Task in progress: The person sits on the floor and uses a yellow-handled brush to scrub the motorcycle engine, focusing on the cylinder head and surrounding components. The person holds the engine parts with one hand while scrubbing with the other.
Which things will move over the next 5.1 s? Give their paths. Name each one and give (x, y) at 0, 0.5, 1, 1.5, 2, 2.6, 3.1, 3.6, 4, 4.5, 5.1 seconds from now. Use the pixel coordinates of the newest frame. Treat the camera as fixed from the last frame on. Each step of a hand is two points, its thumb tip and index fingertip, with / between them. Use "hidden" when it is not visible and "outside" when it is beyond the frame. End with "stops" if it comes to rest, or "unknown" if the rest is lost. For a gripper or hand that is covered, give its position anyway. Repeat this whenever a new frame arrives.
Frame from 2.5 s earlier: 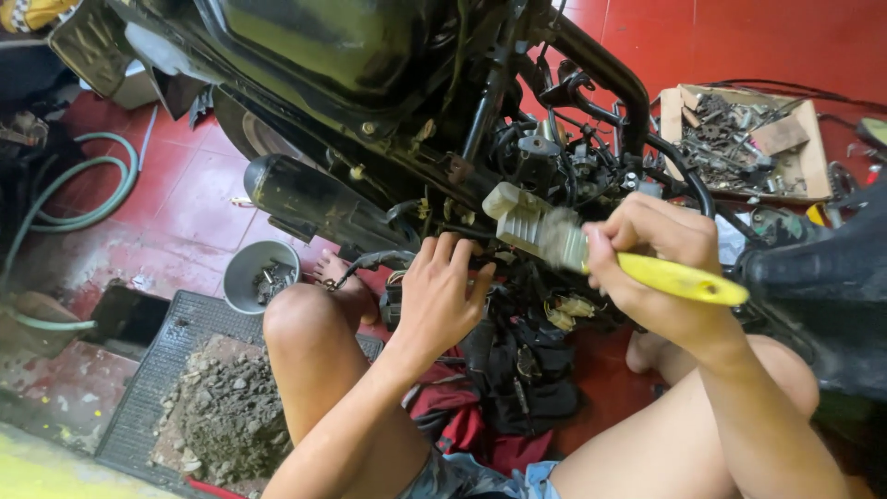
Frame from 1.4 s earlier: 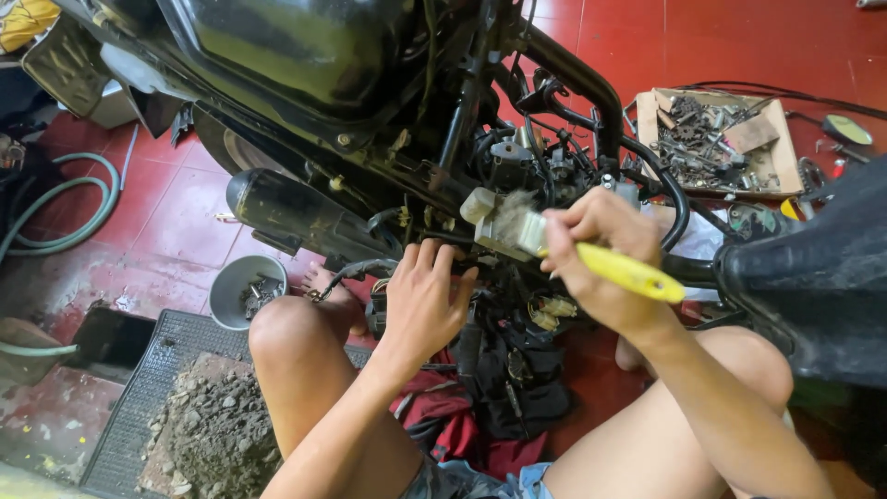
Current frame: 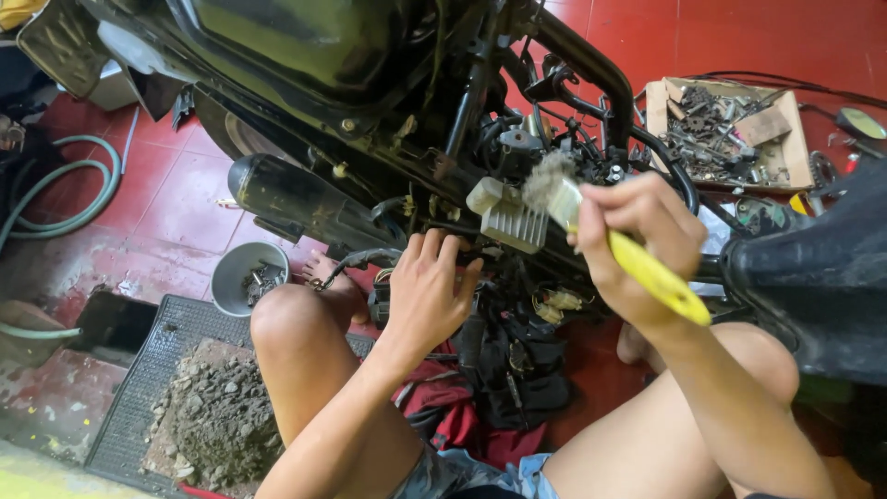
yellow-handled paintbrush: (618, 247) (591, 249) (595, 281) (602, 268) (606, 241) (599, 270) (592, 242) (594, 264) (599, 274) (613, 258) (606, 266)
right hand: (578, 201)/(595, 237) (557, 208)/(583, 244) (542, 240)/(576, 272) (556, 230)/(579, 262) (567, 206)/(590, 244) (556, 229)/(583, 266) (560, 203)/(583, 239) (557, 218)/(587, 257) (557, 228)/(583, 265) (565, 220)/(591, 254) (561, 228)/(589, 265)

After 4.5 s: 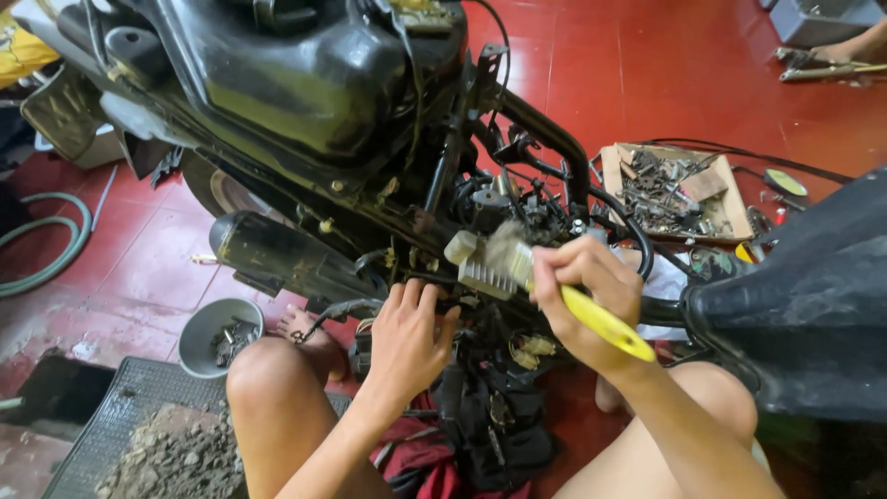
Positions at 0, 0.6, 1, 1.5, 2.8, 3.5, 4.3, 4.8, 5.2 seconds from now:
yellow-handled paintbrush: (571, 298) (566, 305) (567, 286) (565, 307) (594, 282) (583, 299) (581, 303) (572, 292) (580, 312)
right hand: (528, 265)/(552, 295) (524, 273)/(551, 305) (532, 254)/(555, 287) (525, 272)/(555, 302) (552, 251)/(569, 282) (529, 270)/(552, 296) (531, 272)/(563, 306) (538, 259)/(564, 289) (533, 276)/(565, 309)

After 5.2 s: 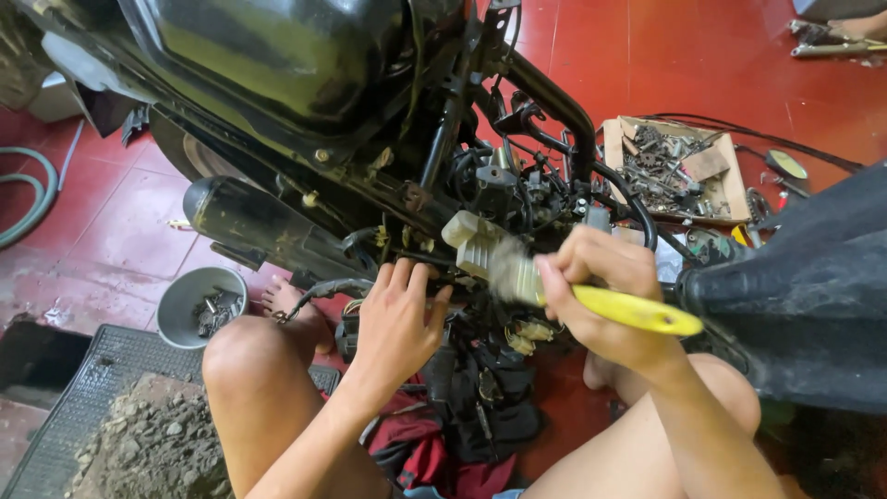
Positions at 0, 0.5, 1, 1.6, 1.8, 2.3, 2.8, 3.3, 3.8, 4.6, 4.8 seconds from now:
yellow-handled paintbrush: (590, 298) (616, 276) (597, 288) (615, 274) (602, 293) (585, 280) (558, 294) (532, 275) (552, 276) (565, 275) (593, 274)
left hand: (450, 292)/(432, 284) (443, 293)/(430, 277) (442, 295)/(430, 277) (442, 296)/(431, 277) (441, 296)/(430, 278) (444, 296)/(430, 278) (444, 294)/(428, 279) (447, 296)/(431, 286) (446, 297)/(433, 287) (481, 309)/(454, 238) (486, 312)/(454, 238)
right hand: (541, 257)/(574, 294) (568, 242)/(593, 275) (551, 257)/(575, 280) (565, 248)/(589, 274) (547, 265)/(578, 292) (553, 243)/(574, 265) (517, 256)/(538, 280) (483, 242)/(510, 270) (508, 244)/(544, 276) (526, 240)/(561, 277) (546, 235)/(578, 277)

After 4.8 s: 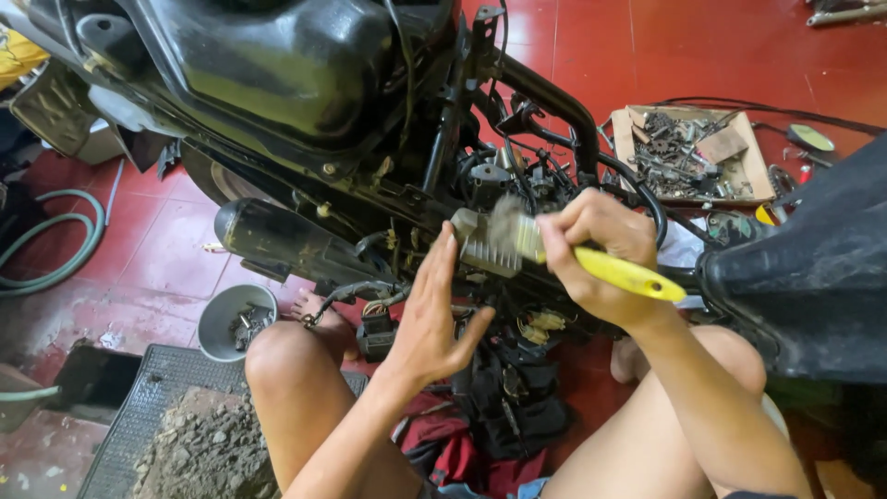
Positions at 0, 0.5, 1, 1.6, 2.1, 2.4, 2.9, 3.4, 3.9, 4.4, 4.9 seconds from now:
yellow-handled paintbrush: (585, 258) (561, 267) (592, 280) (580, 252) (568, 268) (580, 258) (603, 267) (591, 247) (569, 257) (579, 268) (581, 269)
left hand: (492, 303)/(455, 235) (489, 302)/(464, 238) (471, 305)/(452, 254) (471, 309)/(462, 262) (469, 312)/(471, 272) (470, 312)/(474, 274) (462, 312)/(476, 278) (461, 308)/(475, 284) (463, 311)/(476, 292) stops
right hand: (539, 224)/(572, 262) (528, 231)/(560, 269) (540, 245)/(579, 280) (540, 223)/(567, 259) (533, 234)/(565, 268) (549, 221)/(576, 256) (562, 220)/(587, 261) (557, 206)/(578, 248) (538, 217)/(563, 257) (529, 235)/(560, 272) (527, 249)/(549, 267)

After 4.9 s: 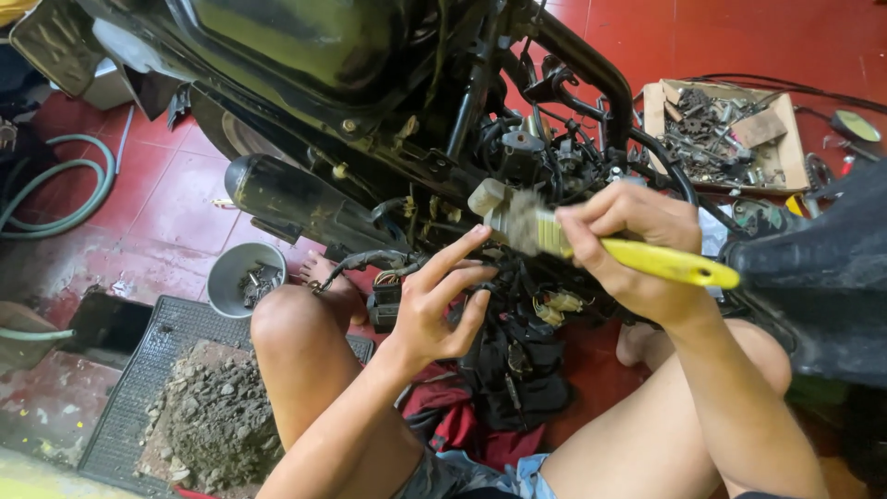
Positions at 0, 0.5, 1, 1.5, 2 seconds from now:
yellow-handled paintbrush: (618, 251) (582, 242) (585, 241) (600, 247) (596, 241)
left hand: (484, 289)/(498, 274) (472, 276)/(480, 260) stops
right hand: (560, 226)/(583, 246) (547, 237)/(562, 236) (542, 237)/(548, 228) stops

